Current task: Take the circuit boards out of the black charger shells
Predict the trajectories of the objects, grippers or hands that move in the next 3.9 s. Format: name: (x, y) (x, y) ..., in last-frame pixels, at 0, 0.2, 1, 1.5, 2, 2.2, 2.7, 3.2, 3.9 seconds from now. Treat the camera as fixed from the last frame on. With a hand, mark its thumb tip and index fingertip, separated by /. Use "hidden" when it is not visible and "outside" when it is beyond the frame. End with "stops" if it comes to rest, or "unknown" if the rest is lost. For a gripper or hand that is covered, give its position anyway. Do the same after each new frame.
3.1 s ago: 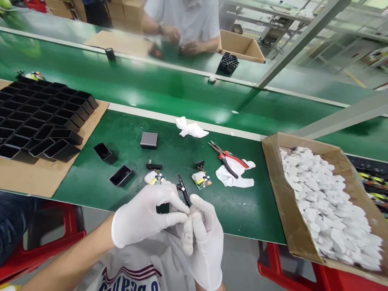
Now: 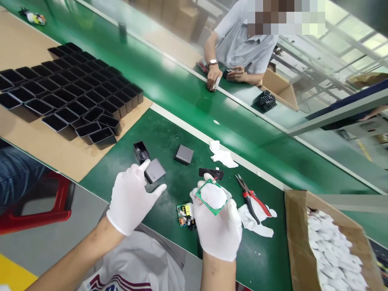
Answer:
black charger shell: (155, 171) (156, 177) (167, 194) (198, 206) (197, 210) (195, 210) (190, 208) (189, 208) (185, 204)
green circuit board with white pad and black plug cover: (213, 196) (228, 205) (224, 222) (252, 249) (223, 239) (218, 232) (213, 225) (212, 226) (202, 218)
left hand: (158, 183)/(148, 164) (157, 183)/(151, 170) (165, 209)/(172, 183) (190, 206)/(201, 183) (189, 203)/(200, 187) (189, 204)/(199, 189) (190, 202)/(196, 192) (187, 206)/(196, 190) (186, 203)/(193, 188)
right hand: (232, 196)/(210, 181) (244, 204)/(226, 187) (233, 229)/(230, 207) (246, 254)/(248, 212) (197, 252)/(229, 233) (193, 249)/(224, 233) (194, 231)/(219, 212) (196, 241)/(221, 211) (195, 218)/(209, 215)

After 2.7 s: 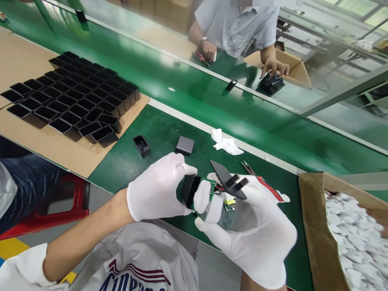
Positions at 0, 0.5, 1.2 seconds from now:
right hand: (193, 210)/(214, 189) (195, 219)/(217, 189) (194, 200)/(205, 194)

